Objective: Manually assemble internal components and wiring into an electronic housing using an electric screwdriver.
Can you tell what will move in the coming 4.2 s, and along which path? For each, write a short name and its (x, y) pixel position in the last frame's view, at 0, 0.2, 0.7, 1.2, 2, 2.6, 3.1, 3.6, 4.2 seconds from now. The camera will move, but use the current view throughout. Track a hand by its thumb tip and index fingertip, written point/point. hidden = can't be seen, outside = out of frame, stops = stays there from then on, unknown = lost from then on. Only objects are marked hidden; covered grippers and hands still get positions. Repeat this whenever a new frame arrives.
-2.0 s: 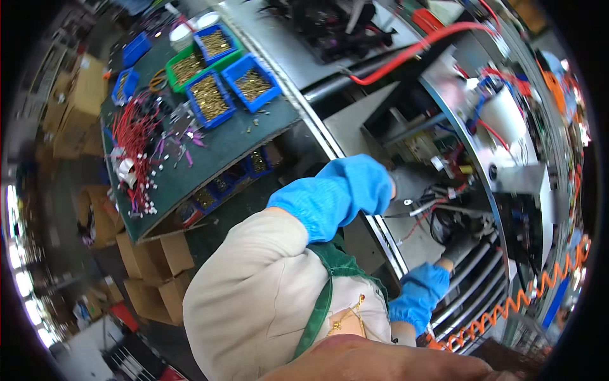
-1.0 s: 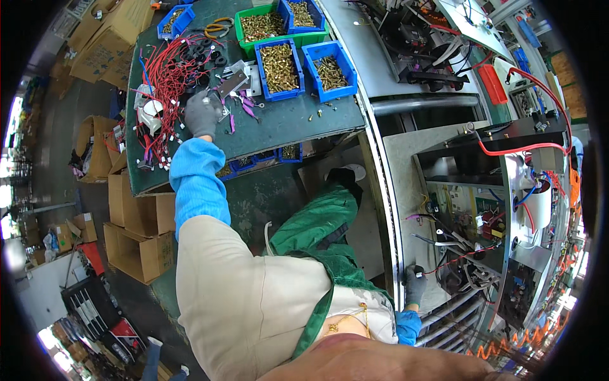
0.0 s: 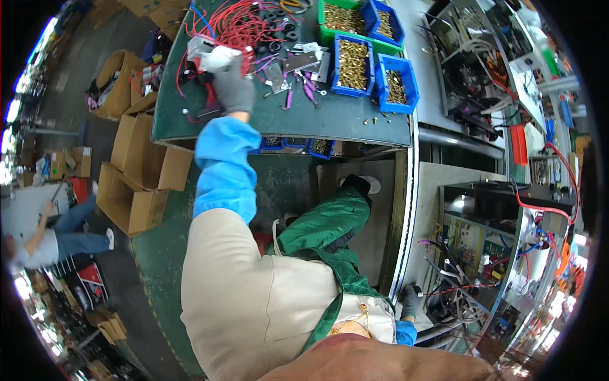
white cylindrical capacitor with wires: (222, 59) (234, 62) stops
thick red cable with ring terminals: hidden hidden hidden (336, 123) (424, 314) (433, 341) (453, 355) (447, 329) (443, 336)
black cables with white connectors: hidden hidden hidden hidden (494, 350) (504, 318) (505, 320) (505, 329) (500, 346)
left hand: (247, 78)/(239, 60) (248, 82)/(243, 68) (184, 90)/(182, 93) (428, 159)/(437, 152) (476, 331)/(485, 336) (491, 328)/(495, 324) (491, 327)/(495, 323) (485, 330)/(488, 323) (466, 323)/(466, 321)
right hand: (407, 286)/(405, 291) (408, 286)/(406, 290) (404, 288)/(404, 291) (415, 285)/(422, 279) (430, 360)/(438, 360) (483, 344)/(487, 346) (484, 344)/(490, 343) (479, 334)/(485, 332) (472, 336)/(470, 337)

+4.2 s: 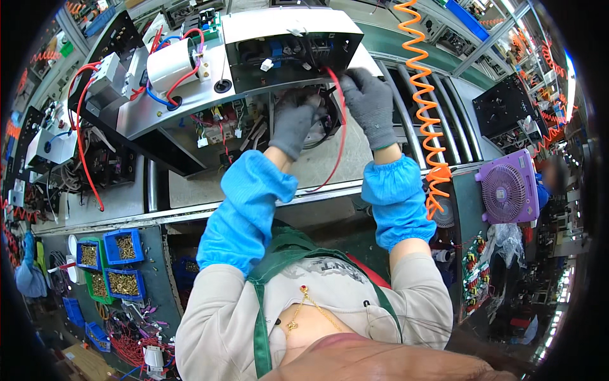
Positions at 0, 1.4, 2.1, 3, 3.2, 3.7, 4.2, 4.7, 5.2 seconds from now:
thick red cable with ring terminals: (343, 129) (302, 94) (301, 93) (325, 106) (323, 100) (317, 98) (314, 101) (313, 91) (312, 99)
left hand: (319, 99)/(319, 96) (270, 144)/(259, 124) (260, 147)/(257, 127) (256, 140)/(256, 129) (256, 138)/(255, 125) (252, 134)/(249, 128) (251, 138)/(244, 131) (237, 146)/(239, 149) (224, 158)/(226, 155)
right hand: (337, 81)/(343, 80) (287, 119)/(290, 114) (281, 115)/(286, 107) (289, 137)/(292, 121) (288, 127)/(295, 112) (280, 123)/(282, 116) (300, 105)/(304, 100) (303, 108)/(304, 102) (300, 119)/(302, 116)

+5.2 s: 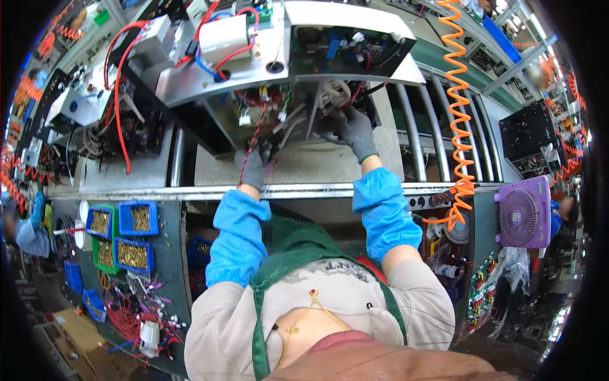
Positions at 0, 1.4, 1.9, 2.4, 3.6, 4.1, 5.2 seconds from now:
left hand: (256, 144)/(258, 141) (287, 165)/(283, 162) (282, 112)/(291, 118) (303, 107)/(300, 99) (280, 121)/(280, 123) (264, 162)/(263, 150) (136, 277)/(129, 271)
right hand: (338, 115)/(340, 113) (312, 114)/(301, 106) (315, 117)/(301, 108) (315, 122)/(320, 109) (311, 120)/(312, 120) (325, 108)/(322, 104) (334, 106)/(333, 101)

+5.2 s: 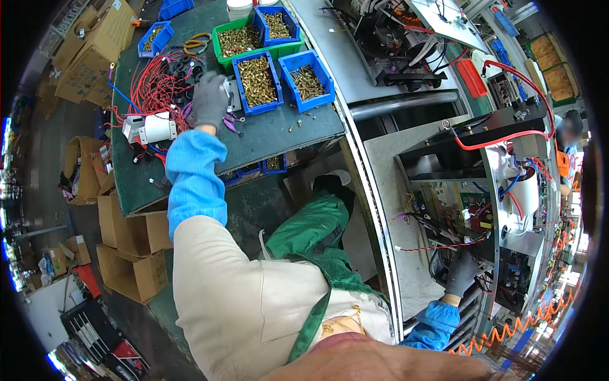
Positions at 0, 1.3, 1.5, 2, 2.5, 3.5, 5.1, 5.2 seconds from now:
thin twisted red-black wire with white plugs: hidden (406, 347) (414, 341) (414, 311) (443, 287) (462, 282) stops
left hand: (222, 90)/(227, 78) (378, 326)/(379, 330) (389, 313)/(393, 321) (422, 264)/(424, 263) (433, 228)/(437, 222) (448, 234)/(449, 221) (454, 213)/(451, 213) (442, 226)/(440, 225)
right hand: (459, 251)/(462, 248) (389, 258)/(396, 251) (393, 269)/(414, 261) (413, 270)/(419, 262) (451, 245)/(447, 242) (433, 278)/(439, 274) (435, 230)/(438, 229) (438, 227)/(439, 228)

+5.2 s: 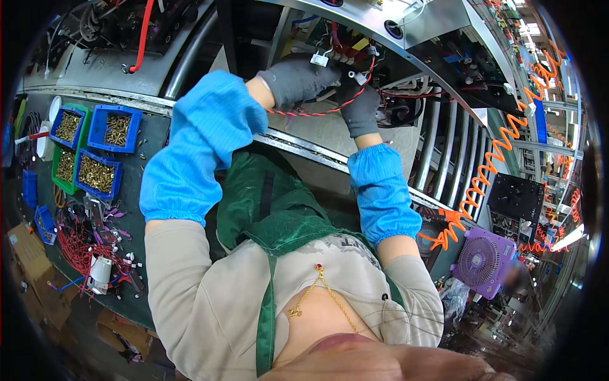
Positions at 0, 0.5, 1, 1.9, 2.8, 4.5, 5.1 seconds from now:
small black ring-shaped sensor: hidden (305, 98) hidden hidden (294, 94) (294, 89) (294, 89)
left hand: (332, 86)/(332, 85) (310, 101)/(308, 94) (311, 78)/(316, 73) (304, 106)/(309, 93) (294, 105)/(288, 104) (78, 163)/(75, 163) (70, 146)/(67, 153)
right hand: (339, 86)/(342, 85) (319, 124)/(314, 119) (339, 93)/(340, 88) (340, 85)/(342, 83) (324, 107)/(317, 98) (306, 140)/(303, 129) (358, 188)/(362, 183)

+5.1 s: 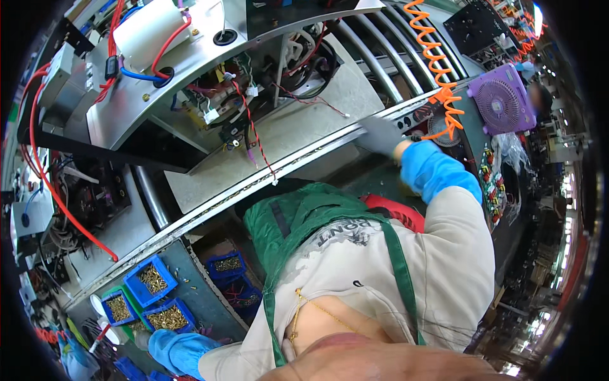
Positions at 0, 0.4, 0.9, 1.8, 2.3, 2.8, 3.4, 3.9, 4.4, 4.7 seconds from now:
silver electric screwdriver: (407, 152) (403, 145) (361, 147) (358, 181) (352, 183) (360, 177) (337, 136) (332, 146) (344, 171) (347, 176)
left hand: (130, 313)/(132, 319) (140, 340)/(148, 346) (127, 307)/(128, 306) (231, 141)/(241, 141) (256, 116)/(267, 120) (254, 108)/(264, 112) (225, 110)/(227, 110) (218, 104)/(225, 103) (231, 118)/(230, 112) (228, 112)/(237, 113)
right hand: (354, 153)/(355, 145) (406, 155)/(405, 140) (383, 165)/(384, 154) (367, 190)/(338, 157) (351, 208)/(334, 158) (361, 197)/(328, 149) (324, 159)/(299, 105) (316, 151)/(293, 109) (345, 180)/(311, 130) (352, 190)/(317, 139)

